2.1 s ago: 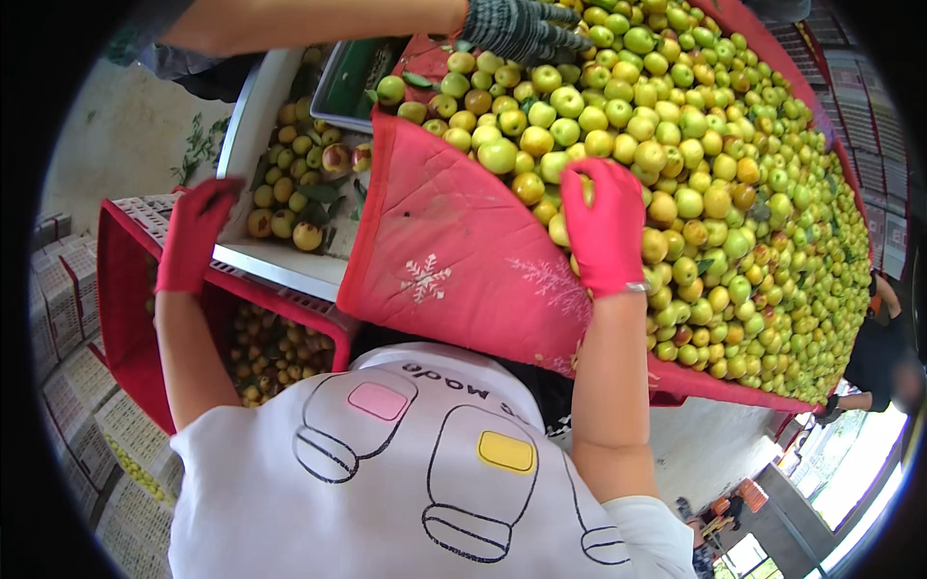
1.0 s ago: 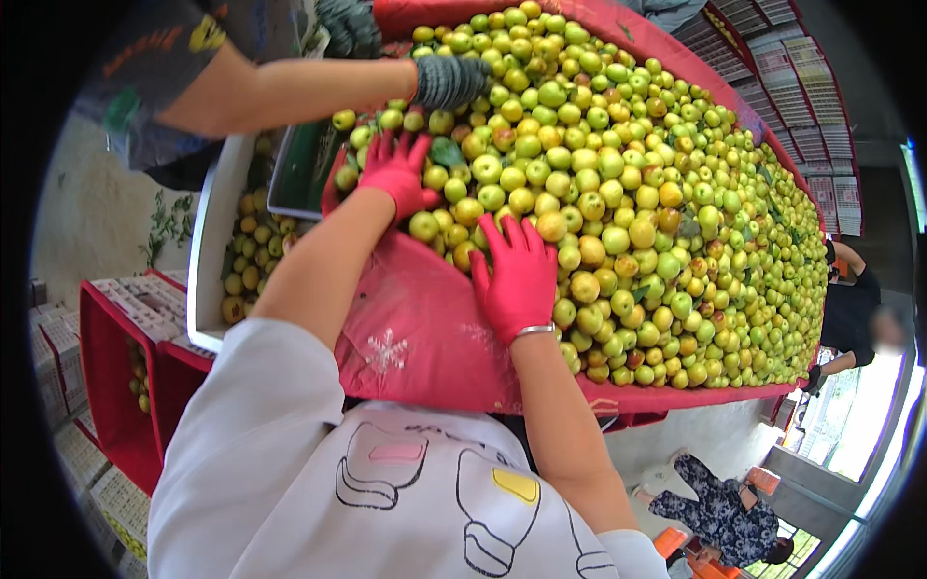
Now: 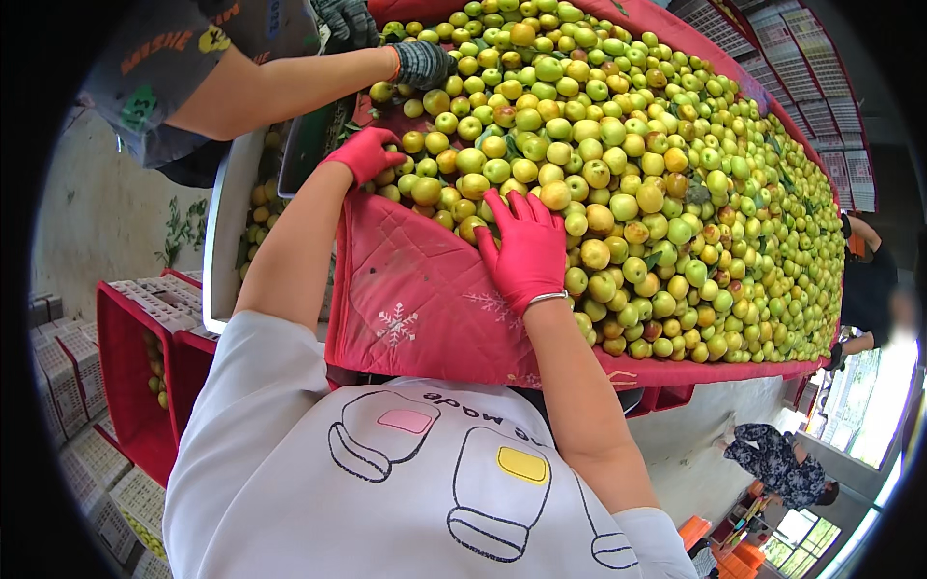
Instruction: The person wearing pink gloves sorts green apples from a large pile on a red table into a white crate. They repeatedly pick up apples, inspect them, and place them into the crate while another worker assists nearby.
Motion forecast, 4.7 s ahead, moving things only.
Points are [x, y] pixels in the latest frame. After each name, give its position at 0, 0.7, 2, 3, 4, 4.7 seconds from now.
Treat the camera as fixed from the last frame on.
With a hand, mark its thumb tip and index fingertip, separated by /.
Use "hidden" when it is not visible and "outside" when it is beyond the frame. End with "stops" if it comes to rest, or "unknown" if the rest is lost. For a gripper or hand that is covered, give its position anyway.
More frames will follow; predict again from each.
small bunch of dark green leaves: hidden [475, 141] hidden [198, 372] hidden hidden
left hand: [402, 161]/[400, 147] [464, 157]/[455, 143] [486, 174]/[496, 170] [197, 371]/[198, 363] [471, 179]/[463, 129] [457, 171]/[446, 125]
right hand: [483, 230]/[492, 193] [478, 233]/[489, 198] [460, 254]/[470, 223] [484, 225]/[492, 194] [533, 256]/[532, 235] [462, 200]/[467, 170]

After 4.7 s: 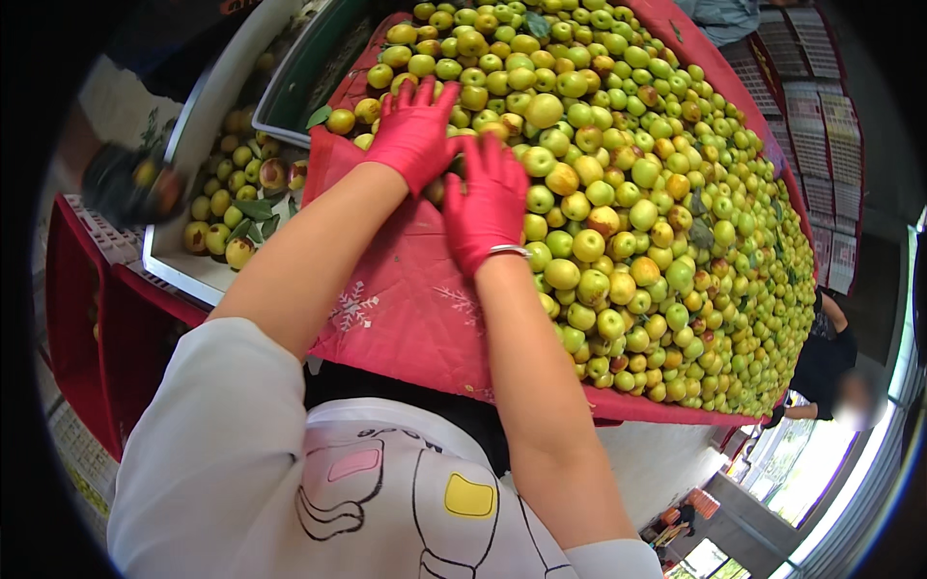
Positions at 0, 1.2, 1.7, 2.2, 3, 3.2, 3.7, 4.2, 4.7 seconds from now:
yellow-green apple: hidden hidden hidden hidden hidden [501, 130] [486, 142] [230, 164] hidden
left hand: [457, 143]/[460, 91] [464, 152]/[472, 110] [408, 158]/[411, 124] [412, 131]/[411, 110] [473, 142]/[471, 124] [494, 153]/[503, 113] [501, 113]/[503, 132] [243, 156]/[249, 140] [93, 285]/[93, 286]
right hand: [456, 176]/[471, 145] [554, 203]/[577, 181] [471, 184]/[488, 156] [513, 222]/[529, 203] [503, 235]/[535, 196] [511, 242]/[551, 206] [513, 230]/[555, 197] [535, 235]/[569, 204] [521, 227]/[543, 209]

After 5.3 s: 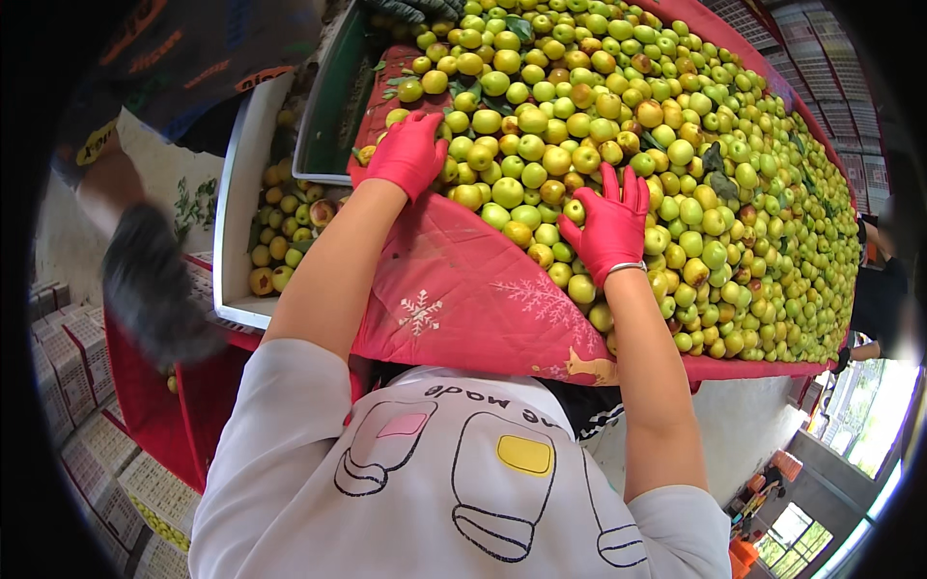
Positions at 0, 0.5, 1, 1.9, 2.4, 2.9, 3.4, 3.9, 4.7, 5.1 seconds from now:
yellow-green apple: hidden hidden hidden hidden [608, 107] [618, 145] [604, 170] [507, 162] hidden hidden
left hand: [441, 145]/[439, 117] [441, 131]/[435, 111] [455, 151]/[455, 129] [521, 135]/[505, 94] [606, 139]/[603, 115] [626, 162]/[623, 140] [619, 138]/[613, 152] [540, 170]/[530, 154] [579, 188]/[580, 179] [465, 172]/[473, 158]
right hand: [568, 218]/[578, 197] [681, 164]/[688, 147] [574, 236]/[586, 209] [558, 219]/[576, 191] [560, 223]/[581, 197] [554, 221]/[578, 197] [556, 223]/[579, 204] [562, 220]/[585, 204] [559, 220]/[579, 193] [609, 203]/[603, 203]

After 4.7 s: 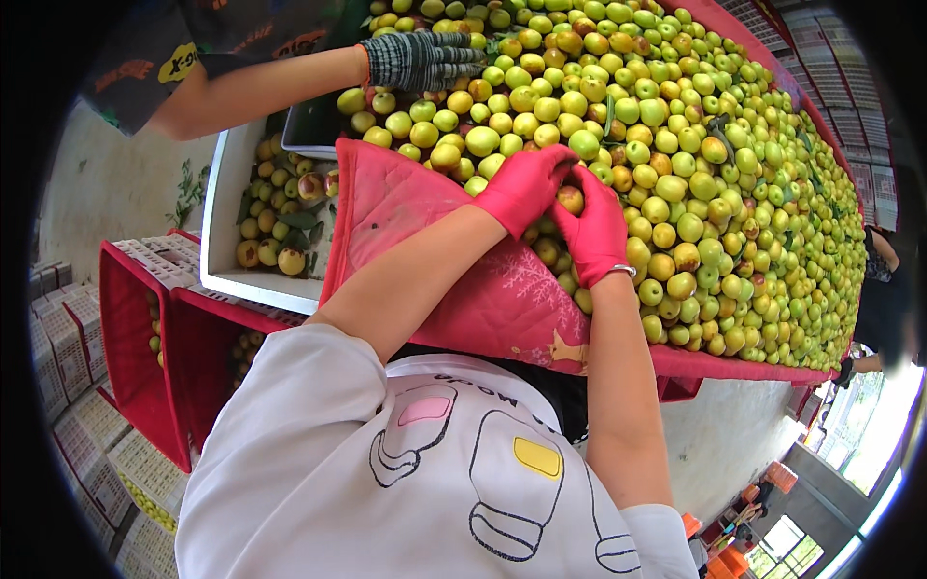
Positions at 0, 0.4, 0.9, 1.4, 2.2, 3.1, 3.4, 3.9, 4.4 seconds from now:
bunch of green leafy sprigs: hidden hidden hidden hidden hidden [562, 77] [548, 45] [579, 66] [693, 72]
yellow apple: hidden [591, 206] [637, 186] [531, 193] hidden hidden hidden hidden hidden
left hand: [571, 168]/[573, 160] [453, 148]/[462, 134] [407, 125]/[415, 111] [523, 204]/[537, 163] [164, 297]/[148, 299] [496, 71]/[471, 42] [530, 51]/[498, 20] [534, 59]/[538, 49] [615, 64]/[630, 82]
right hand: [549, 200]/[571, 173] [601, 183]/[597, 184] [643, 177]/[642, 164] [551, 177]/[540, 174] [547, 192]/[578, 154] [565, 178]/[632, 148] [557, 172]/[641, 144] [557, 168]/[626, 137] [613, 157]/[683, 128]

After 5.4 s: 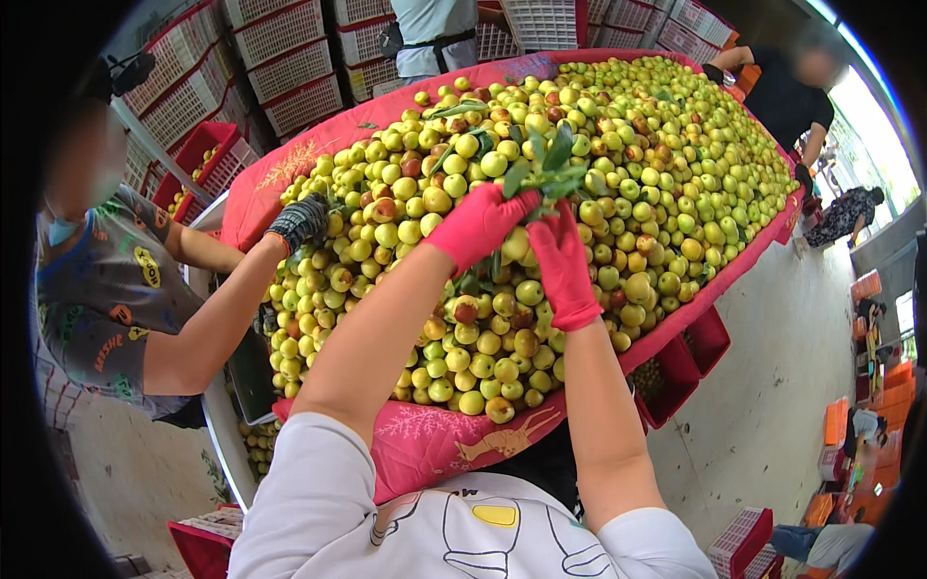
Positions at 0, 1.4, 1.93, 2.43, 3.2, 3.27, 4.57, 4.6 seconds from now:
bunch of green leafy sprigs: [547, 166] [486, 166] [468, 97] [604, 172] [453, 270] [461, 282] outside outside
left hand: [534, 198]/[538, 207] [474, 186]/[471, 184] [448, 111]/[438, 103] [583, 197]/[562, 176] [444, 308]/[430, 283] [450, 318]/[438, 290] [211, 562]/[215, 561] [216, 558]/[219, 558]
right hand: [535, 224]/[544, 205] [479, 238]/[472, 236] [552, 290]/[584, 253] [582, 322]/[623, 286] [593, 301]/[630, 273] [594, 301]/[630, 273] [437, 403]/[425, 372] [431, 405]/[419, 372]

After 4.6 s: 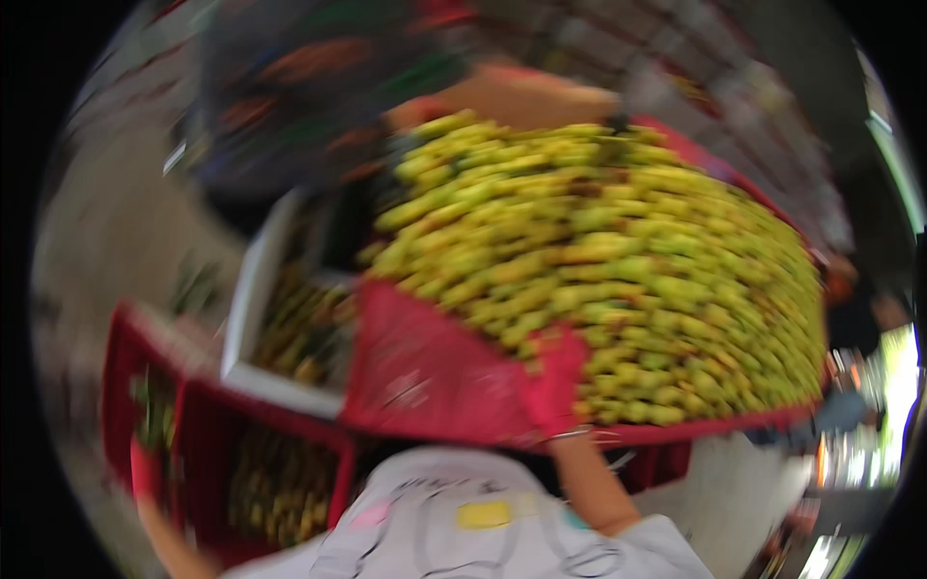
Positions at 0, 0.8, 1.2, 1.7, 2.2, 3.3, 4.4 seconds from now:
brown-spotted apple: hidden hidden hidden hidden hidden [505, 227] [536, 284]
left hand: [165, 365]/[169, 367] [443, 280]/[440, 274] [417, 242]/[418, 228] [453, 227]/[440, 209] [264, 460]/[258, 445] [499, 239]/[499, 212] [525, 298]/[533, 270]
right hand: [528, 365]/[542, 332] [533, 348]/[552, 313] [530, 348]/[541, 316] [487, 269]/[497, 255] [574, 316]/[583, 319] [577, 366]/[604, 336] [579, 364]/[607, 336]

